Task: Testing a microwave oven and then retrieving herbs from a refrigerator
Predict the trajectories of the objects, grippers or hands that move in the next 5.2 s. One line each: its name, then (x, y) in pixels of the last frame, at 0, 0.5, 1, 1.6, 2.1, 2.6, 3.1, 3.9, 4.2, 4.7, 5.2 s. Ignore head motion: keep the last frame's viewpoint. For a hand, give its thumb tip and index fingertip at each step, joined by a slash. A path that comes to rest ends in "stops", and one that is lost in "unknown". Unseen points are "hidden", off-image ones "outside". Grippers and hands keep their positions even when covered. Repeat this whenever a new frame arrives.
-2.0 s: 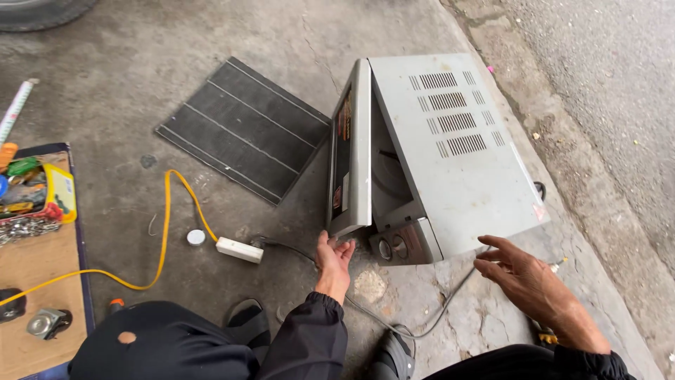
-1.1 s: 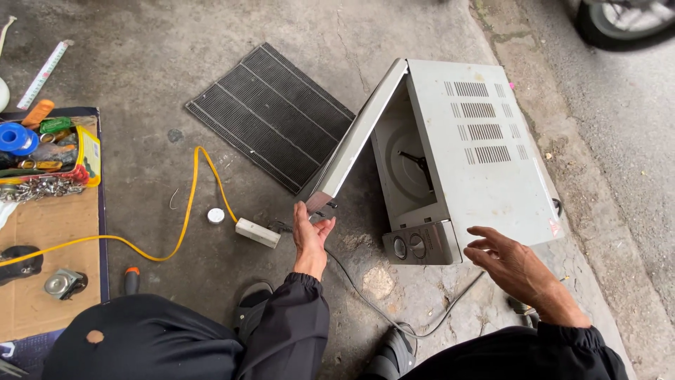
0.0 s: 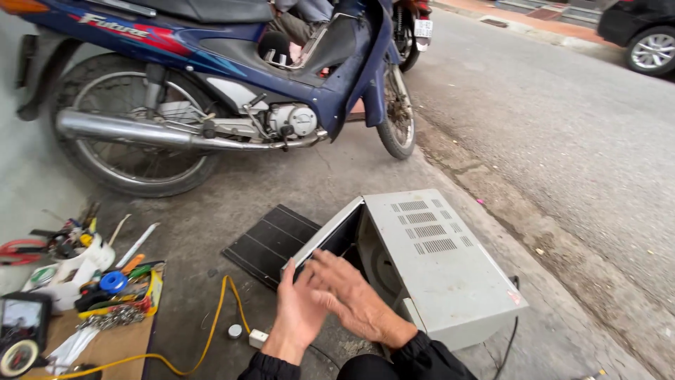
gray microwave door: (325, 233) (301, 245) hidden hidden hidden hidden hidden hidden hidden hidden hidden
left hand: (293, 259)/(323, 257) (2, 272)/(84, 248) (178, 259)/(178, 258) outside outside unknown
right hand: (317, 295)/(308, 260) (275, 243)/(282, 244) (258, 278)/(254, 270) (69, 286)/(73, 264) unknown

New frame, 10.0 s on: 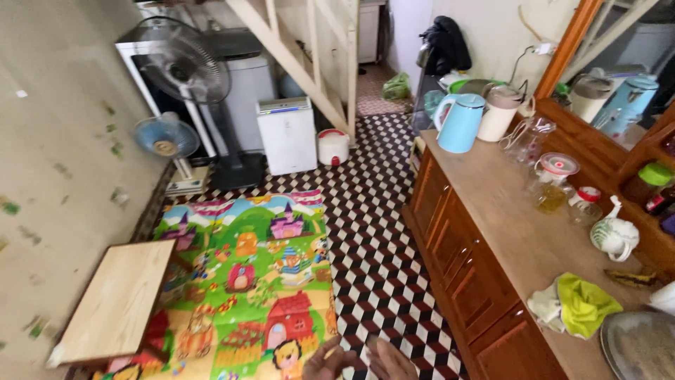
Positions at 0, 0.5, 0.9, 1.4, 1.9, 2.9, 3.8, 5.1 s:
left hand: (349, 366)/(352, 351) (362, 244)/(360, 242) (396, 197)/(398, 199) (426, 203)/(428, 209) (441, 230)/(443, 236) (460, 262)/(476, 253) (451, 188)/(452, 188) (421, 180)/(425, 185)
right hand: (372, 326)/(363, 322) (439, 304)/(434, 313) (448, 257)/(445, 265) (444, 253)/(441, 259) unknown

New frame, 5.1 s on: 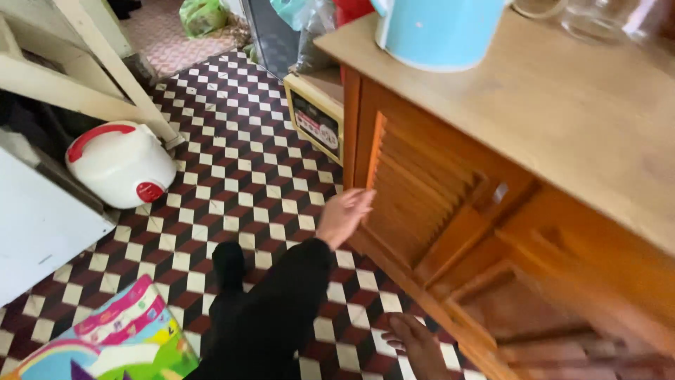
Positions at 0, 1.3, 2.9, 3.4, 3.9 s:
yellowed microwave door: (314, 120) (294, 95) hidden hidden (258, 127)
left hand: (372, 196)/(378, 197) (325, 152)/(324, 147) unknown
right hand: (394, 320)/(387, 319) (338, 234)/(339, 236) (352, 145)/(356, 145) (350, 138)/(351, 148) (358, 144)/(358, 142)

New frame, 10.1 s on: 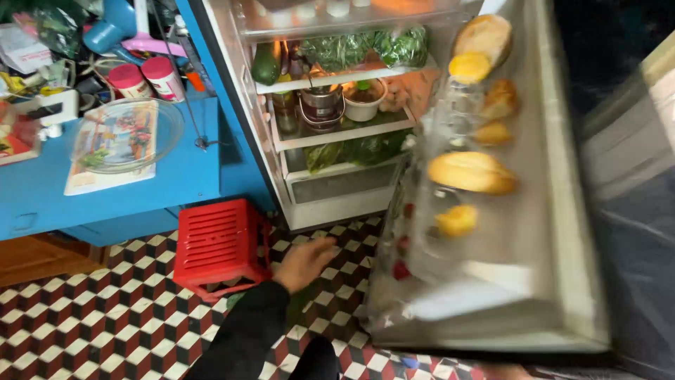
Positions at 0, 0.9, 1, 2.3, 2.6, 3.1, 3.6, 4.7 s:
refrigerator door: (496, 195) (482, 183) (480, 182) (451, 109) stops
left hand: (336, 253)/(336, 241) (323, 188)/(323, 180) (323, 177)/(320, 168) (330, 78)/(328, 63) (348, 61)/(342, 47) (347, 57)/(345, 60) (347, 68)/(346, 67) (346, 84)/(339, 75)

